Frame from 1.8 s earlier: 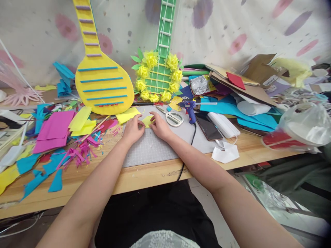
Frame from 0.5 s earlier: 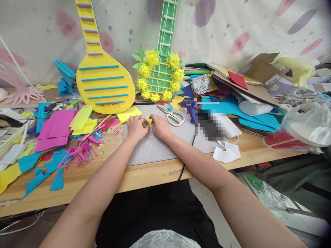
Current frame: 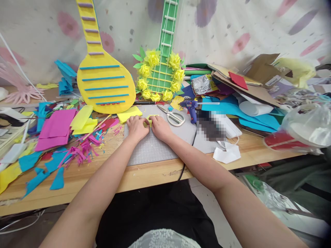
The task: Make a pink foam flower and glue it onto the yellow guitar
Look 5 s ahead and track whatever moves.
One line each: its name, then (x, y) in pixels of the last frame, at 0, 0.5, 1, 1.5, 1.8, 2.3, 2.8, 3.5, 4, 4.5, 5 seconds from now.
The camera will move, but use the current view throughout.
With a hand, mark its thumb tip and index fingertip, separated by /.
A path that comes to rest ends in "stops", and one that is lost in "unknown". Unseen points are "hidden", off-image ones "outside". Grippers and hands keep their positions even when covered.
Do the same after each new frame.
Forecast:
left hand: (148, 125)/(148, 125) (144, 126)/(149, 125) (139, 125)/(145, 121) (144, 128)/(148, 119) (151, 132)/(152, 120) (150, 129)/(152, 120) (150, 125)/(151, 118) (147, 124)/(148, 117) (147, 124)/(149, 118) (148, 124)/(150, 121) (151, 125)/(150, 126)
right hand: (153, 123)/(149, 120) (152, 125)/(150, 119) (158, 125)/(150, 118) (157, 126)/(151, 122) (160, 125)/(152, 121) (156, 129)/(154, 124) (157, 129)/(153, 122) (154, 126)/(152, 119) stops

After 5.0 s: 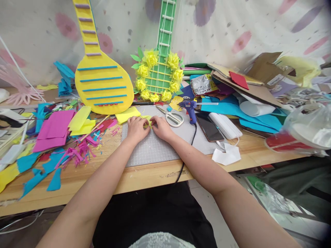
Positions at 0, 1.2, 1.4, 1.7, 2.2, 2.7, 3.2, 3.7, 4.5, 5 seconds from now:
left hand: (149, 126)/(148, 126) (142, 127)/(148, 125) (142, 127)/(148, 125) (136, 127)/(142, 118) (139, 124)/(142, 117) (142, 125)/(145, 119) (144, 125)/(143, 117) (144, 124)/(142, 116) (145, 125)/(148, 125) (148, 125)/(148, 125)

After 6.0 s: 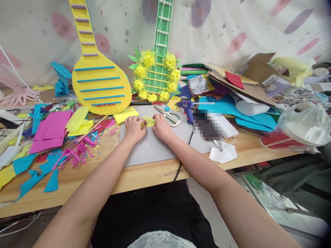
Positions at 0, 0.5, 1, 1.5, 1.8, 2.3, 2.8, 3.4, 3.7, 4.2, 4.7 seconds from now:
left hand: (145, 125)/(147, 125) (141, 127)/(147, 122) (147, 118)/(150, 113) (147, 118)/(152, 113) (142, 114)/(141, 110) (146, 123)/(143, 115) (145, 129)/(143, 118) (142, 126)/(144, 118) (142, 126)/(142, 119) (142, 124)/(139, 116) (142, 124)/(138, 115)
right hand: (156, 124)/(153, 119) (156, 124)/(153, 119) (160, 120)/(159, 114) (163, 119)/(163, 112) (159, 118)/(161, 111) (153, 121)/(149, 113) (151, 124)/(148, 115) (153, 125)/(148, 118) (152, 124)/(150, 116) stops

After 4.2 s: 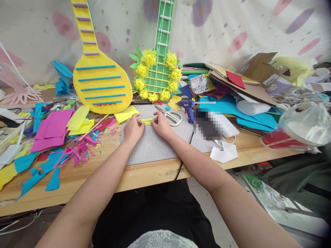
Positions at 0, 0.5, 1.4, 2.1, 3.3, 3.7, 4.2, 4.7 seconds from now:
left hand: (143, 123)/(140, 115) (143, 123)/(139, 115) (144, 123)/(146, 123) (143, 124)/(146, 123) (145, 123)/(147, 120) (144, 123)/(148, 120) (141, 126)/(147, 124) (144, 125)/(147, 120)
right hand: (152, 122)/(153, 116) (153, 122)/(152, 116) (152, 121)/(151, 121) (155, 122)/(151, 120) (152, 123)/(150, 116) (153, 123)/(150, 122) stops

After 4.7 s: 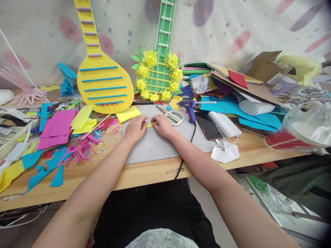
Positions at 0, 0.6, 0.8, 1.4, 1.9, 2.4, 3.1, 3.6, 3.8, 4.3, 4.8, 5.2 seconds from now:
small yellow paper piece: (149, 125) (150, 123) (149, 117) (150, 119) (150, 120) (150, 118) (153, 119) (152, 122) (152, 122) (154, 122) (153, 121) (151, 119)
left hand: (145, 124)/(148, 120) (152, 126)/(150, 122) (152, 121)/(147, 118) (150, 123)/(149, 121) (151, 124)/(150, 122) (154, 119)/(148, 119) (157, 122)/(150, 120) (156, 123)/(150, 120) (155, 124)/(150, 121) (156, 125)/(151, 122) (156, 125)/(151, 122) (155, 122)/(149, 119)
right hand: (152, 123)/(151, 123) (153, 120)/(152, 114) (152, 116)/(156, 110) (151, 116)/(156, 112) (151, 117)/(156, 112) (149, 117)/(155, 111) (151, 115)/(158, 110) (153, 113)/(159, 109) (154, 112)/(160, 108) (157, 111)/(160, 106) (155, 109)/(161, 106) (152, 116)/(156, 110)

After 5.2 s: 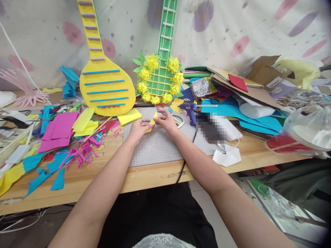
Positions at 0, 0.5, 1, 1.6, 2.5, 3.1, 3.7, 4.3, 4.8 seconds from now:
small yellow paper piece: (153, 122) (152, 123) (155, 121) (154, 122) (156, 121) (156, 123) (155, 119) (151, 108) (152, 111)
left hand: (157, 124)/(150, 121) (157, 121)/(151, 120) (153, 126)/(151, 123) (155, 130)/(148, 121) (156, 127)/(150, 120) (156, 128)/(150, 122) (151, 123)/(147, 118) (147, 113)/(141, 104) (144, 113)/(141, 103)
right hand: (153, 118)/(158, 112) (152, 118)/(158, 113) (157, 115)/(163, 111) (158, 115)/(164, 111) (151, 122)/(157, 114) (160, 112)/(164, 111) (164, 107)/(164, 110) (165, 111)/(167, 112) (164, 114)/(165, 113)

